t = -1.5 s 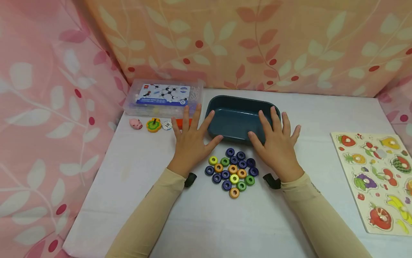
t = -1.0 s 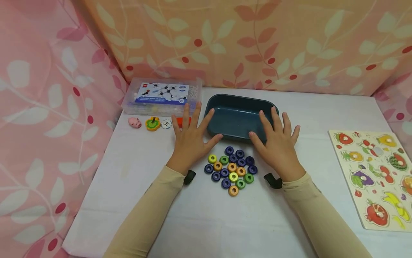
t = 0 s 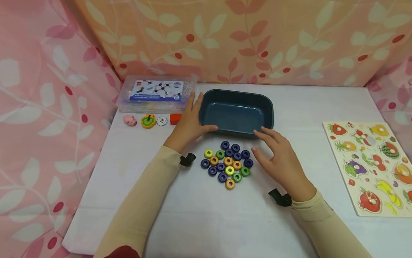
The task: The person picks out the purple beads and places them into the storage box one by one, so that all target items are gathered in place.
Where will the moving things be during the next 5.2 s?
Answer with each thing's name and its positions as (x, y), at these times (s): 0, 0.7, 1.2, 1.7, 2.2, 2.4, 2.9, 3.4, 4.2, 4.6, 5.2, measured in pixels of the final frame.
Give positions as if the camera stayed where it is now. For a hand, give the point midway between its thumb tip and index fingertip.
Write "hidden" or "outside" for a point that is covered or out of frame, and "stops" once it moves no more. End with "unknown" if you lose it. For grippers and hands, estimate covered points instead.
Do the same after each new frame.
purple ring bead: (248, 163) (248, 163) (248, 163) (253, 138) (241, 114) (239, 120) stops
purple ring bead: (245, 154) (245, 154) (245, 154) (245, 154) (245, 154) (245, 154) (245, 154) (246, 151) (229, 113) (229, 118) (229, 118)
right hand: (254, 141) (248, 164) (247, 163) (251, 138) (242, 110) (243, 109) (246, 146) (245, 151) (228, 112) (229, 115) (204, 164)

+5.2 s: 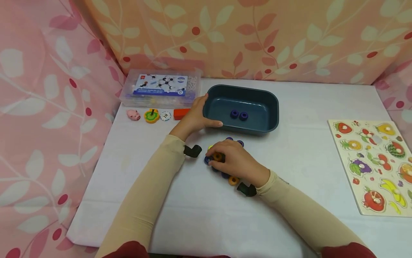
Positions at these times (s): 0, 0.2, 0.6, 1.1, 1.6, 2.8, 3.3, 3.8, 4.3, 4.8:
purple ring bead: (209, 160) (208, 160) (208, 156) (231, 109) (223, 111) stops
purple ring bead: (216, 167) (216, 167) (216, 167) (216, 167) (216, 167) (218, 156) (254, 114) (253, 118) stops
right hand: (208, 160) (207, 162) (208, 156) (229, 107) (224, 105) (218, 157) (252, 112) (253, 110) (226, 154) (221, 166)

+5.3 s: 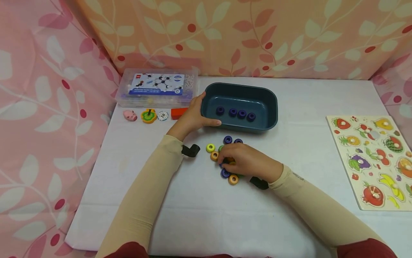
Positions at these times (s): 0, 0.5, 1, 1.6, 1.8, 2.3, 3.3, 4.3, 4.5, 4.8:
purple ring bead: (223, 164) (236, 141) (261, 116) (263, 119) stops
purple ring bead: (225, 173) (225, 173) (225, 173) (225, 173) (225, 173) (225, 173) (248, 102) (248, 108) stops
right hand: (220, 167) (236, 143) (261, 115) (231, 157) (223, 175) (222, 177) (248, 99) (247, 138) (242, 145) (239, 145)

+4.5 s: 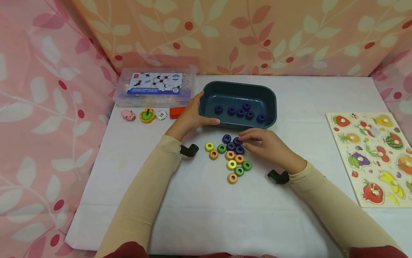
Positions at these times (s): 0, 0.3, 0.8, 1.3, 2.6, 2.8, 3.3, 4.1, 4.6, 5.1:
purple ring bead: (238, 141) (237, 141) (238, 140) (235, 114) (236, 119) stops
purple ring bead: (239, 150) (239, 150) (239, 150) (239, 150) (237, 152) (237, 152) (239, 150) (224, 113) (225, 118) (225, 118)
right hand: (241, 144) (238, 143) (238, 140) (235, 115) (235, 156) (236, 154) (237, 151) (223, 112) (230, 134) (227, 141)

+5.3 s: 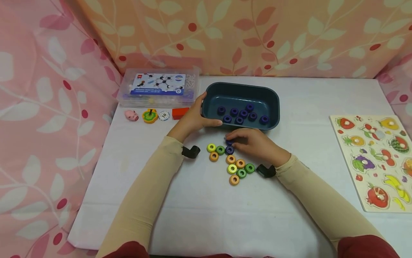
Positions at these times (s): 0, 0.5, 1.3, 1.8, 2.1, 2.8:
purple ring bead: (229, 141) (237, 137) (255, 120) (254, 125) stops
purple ring bead: (230, 150) (230, 150) (230, 150) (230, 150) (228, 151) (239, 101)
right hand: (229, 143) (238, 138) (250, 114) (234, 143) (228, 153) (238, 99)

